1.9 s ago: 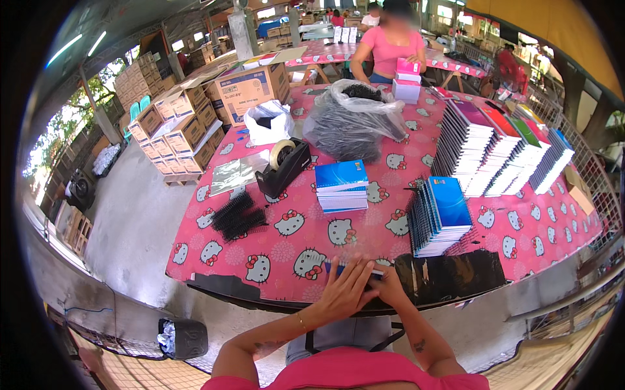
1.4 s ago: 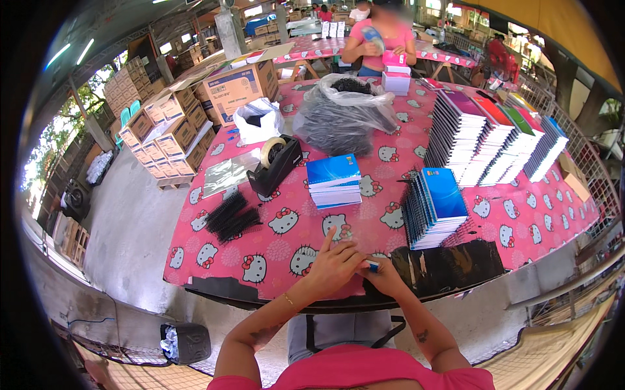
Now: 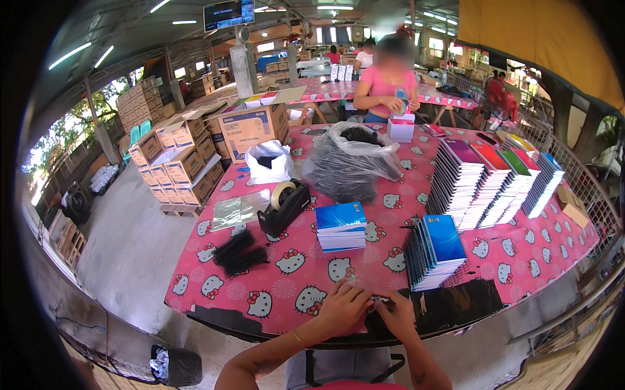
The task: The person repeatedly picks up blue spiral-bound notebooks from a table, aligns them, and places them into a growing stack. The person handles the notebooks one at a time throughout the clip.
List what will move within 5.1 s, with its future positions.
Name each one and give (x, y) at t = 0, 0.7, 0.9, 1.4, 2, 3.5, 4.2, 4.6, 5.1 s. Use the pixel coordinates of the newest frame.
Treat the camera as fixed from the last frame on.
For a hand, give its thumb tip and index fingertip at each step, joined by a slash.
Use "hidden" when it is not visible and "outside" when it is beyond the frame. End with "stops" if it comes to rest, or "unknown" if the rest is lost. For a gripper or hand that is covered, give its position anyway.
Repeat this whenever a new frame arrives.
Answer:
blue notebook: (359, 300) (353, 304) (354, 305) (354, 304) (354, 303) (352, 303) (398, 265) (438, 235) (442, 236)
left hand: (368, 304)/(370, 292) (359, 305)/(363, 293) (358, 306)/(364, 295) (356, 307)/(362, 298) (356, 306)/(362, 294) (356, 305)/(361, 294) (389, 264)/(395, 253) (417, 248)/(433, 240) (342, 233)/(345, 219)
right hand: (377, 303)/(377, 292) (372, 304)/(372, 294) (372, 304)/(372, 294) (374, 304)/(370, 301) (370, 300)/(371, 297) (371, 303)/(373, 297) (473, 260)/(479, 247) (462, 255)/(462, 242) (494, 274)/(494, 266)

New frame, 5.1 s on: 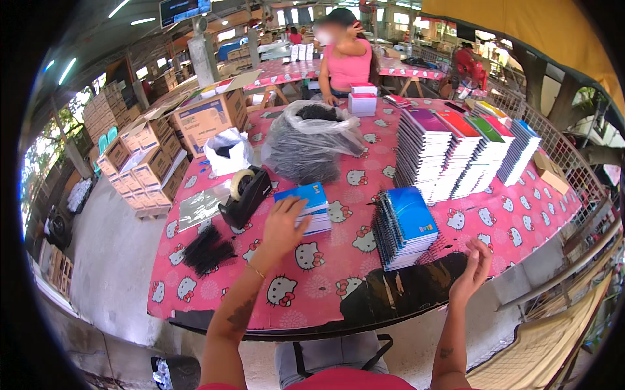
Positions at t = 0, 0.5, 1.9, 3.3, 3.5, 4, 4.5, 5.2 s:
blue notebook: (301, 199) (328, 265) (331, 288) (325, 290) (325, 289) (324, 291) (322, 292) (331, 287)
black spiral coil: hidden hidden (217, 260) (274, 292) (274, 291) (275, 287) (275, 285) (292, 273)
left hand: (306, 218)/(307, 203) (311, 270)/(320, 257) (233, 261)/(228, 255) (290, 287)/(289, 281) (291, 286)/(288, 280) (294, 289)/(293, 280) (300, 292)/(295, 281) (329, 294)/(311, 262)
right hand: (473, 250)/(472, 241) (356, 272)/(363, 257) (338, 293)/(338, 280) (332, 294)/(327, 282) (332, 294)/(327, 282) (332, 295)/(328, 286) (330, 296)/(327, 285) (334, 291)/(332, 278)

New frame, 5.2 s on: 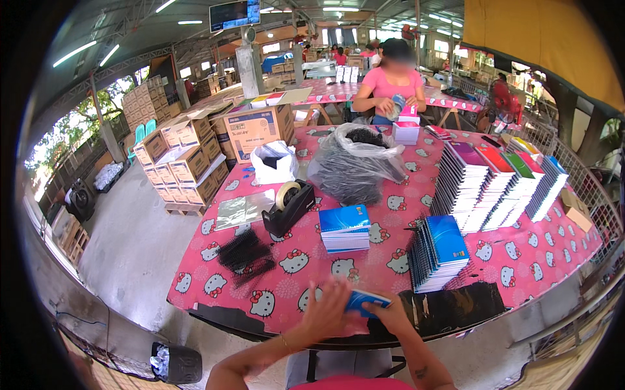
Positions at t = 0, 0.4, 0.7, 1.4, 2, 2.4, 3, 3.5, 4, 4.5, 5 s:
blue notebook: (362, 301) (370, 301) (362, 303) (359, 300) (362, 301) (367, 303) (444, 233) (449, 237) stops
blue notebook: (344, 218) (344, 218) (344, 218) (344, 218) (344, 218) (344, 218) (344, 218) (345, 220) (363, 305) (358, 305) (364, 302)
black spiral coil: (329, 284) (339, 283) (340, 288) (358, 293) (365, 295) (371, 294) (429, 234) (434, 239) stops
black spiral coil: hidden hidden hidden hidden hidden hidden hidden hidden (261, 262) (287, 281) (312, 300)
left hand: (358, 308)/(347, 276) (364, 322)/(354, 289) (366, 330)/(360, 297) (375, 321)/(371, 287) (372, 302)/(371, 295) (369, 304)/(370, 294) (449, 222)/(450, 212) (337, 242)/(342, 228) (277, 273)/(274, 263) (296, 278)/(294, 277) (325, 295)/(327, 289)
right hand: (364, 306)/(363, 293) (367, 309)/(365, 297) (365, 309)/(362, 297) (364, 309)/(359, 297) (383, 305)/(383, 297) (386, 298)/(389, 291) (460, 237)/(465, 224) (426, 285)/(428, 272) (373, 308)/(376, 296) (364, 309)/(364, 299) (370, 307)/(368, 299)

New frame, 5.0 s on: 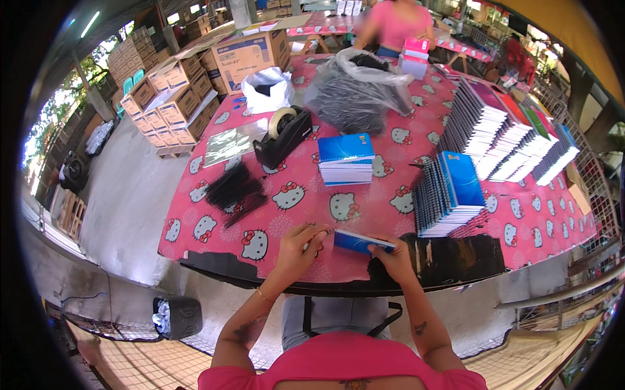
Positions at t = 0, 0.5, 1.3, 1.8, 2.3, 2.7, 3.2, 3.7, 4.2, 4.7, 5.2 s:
blue notebook: (363, 243) (363, 242) (365, 247) (360, 250) (359, 252) (361, 240) (352, 246) (359, 248) (358, 251) (377, 238) (460, 179)
black spiral coil: (308, 241) (312, 238) (317, 221) (333, 228) (340, 232) (350, 227) (353, 236) (361, 239) (361, 243) (381, 228) (442, 177)
left hand: (322, 235)/(324, 228) (322, 237)/(324, 226) (350, 253)/(342, 219) (354, 234)/(338, 196) (362, 238)/(344, 200) (368, 283)/(367, 251) (368, 283)/(367, 249) (368, 249)/(370, 239) (367, 250)/(367, 240) (369, 238)/(382, 224) (433, 190)/(450, 189)
right hand: (369, 249)/(368, 239) (369, 247)/(367, 238) (368, 249)/(367, 240) (363, 250)/(363, 238) (359, 253)/(360, 234) (366, 246)/(372, 234) (364, 254)/(362, 240) (366, 254)/(369, 235) (379, 254)/(379, 246) (402, 244)/(410, 231) (484, 189)/(471, 179)

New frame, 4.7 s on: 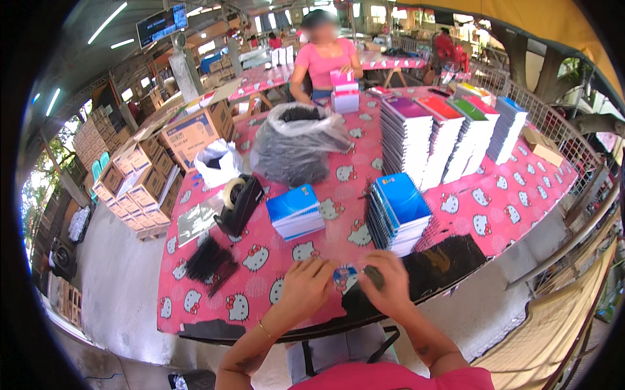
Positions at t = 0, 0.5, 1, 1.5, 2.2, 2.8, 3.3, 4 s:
blue notebook: (333, 277) (401, 199) stops
blue notebook: (292, 203) (292, 203) (292, 203) (291, 203) (334, 278) stops
black spiral coil: (334, 267) (384, 203) stops
black spiral coil: hidden hidden hidden hidden (231, 270) (279, 292) (284, 283) (291, 269)
left hand: (330, 278)/(337, 263) (380, 217)/(395, 211) (392, 198)/(380, 193) (294, 217)/(293, 205) (246, 273)/(238, 258) (291, 285)/(291, 275) (296, 278)/(297, 274) (324, 299)/(305, 270)
right hand: (363, 275)/(366, 262) (430, 199)/(419, 192) (407, 189)/(403, 178) (438, 234)/(437, 202) (342, 282)/(341, 275) stops

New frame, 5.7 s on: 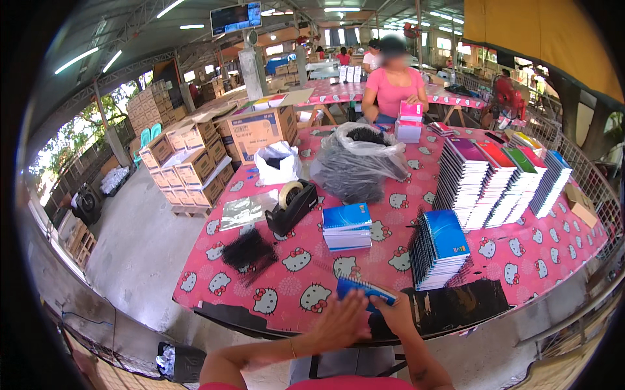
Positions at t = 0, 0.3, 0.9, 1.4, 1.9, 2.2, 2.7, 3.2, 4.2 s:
blue notebook: (365, 294) (356, 299) (355, 297) (354, 298) (353, 297) (357, 294) (354, 296) (422, 259) (449, 229)
black spiral coil: (347, 278) (346, 288) (355, 290) (356, 293) (355, 292) (359, 290) (356, 292) (440, 251) (433, 230)
left hand: (368, 320)/(358, 285) (374, 307)/(360, 272) (369, 309)/(364, 281) (367, 298)/(368, 281) (370, 299)/(370, 290) (366, 299)/(367, 291) (362, 304)/(362, 292) (422, 250)/(426, 227) (340, 236)/(344, 224)
right hand: (368, 302)/(366, 289) (361, 306)/(358, 293) (361, 304)/(358, 294) (357, 304)/(356, 296) (356, 305)/(357, 296) (370, 301)/(369, 289) (375, 304)/(375, 299) (422, 269)/(436, 238) (386, 303)/(388, 290)

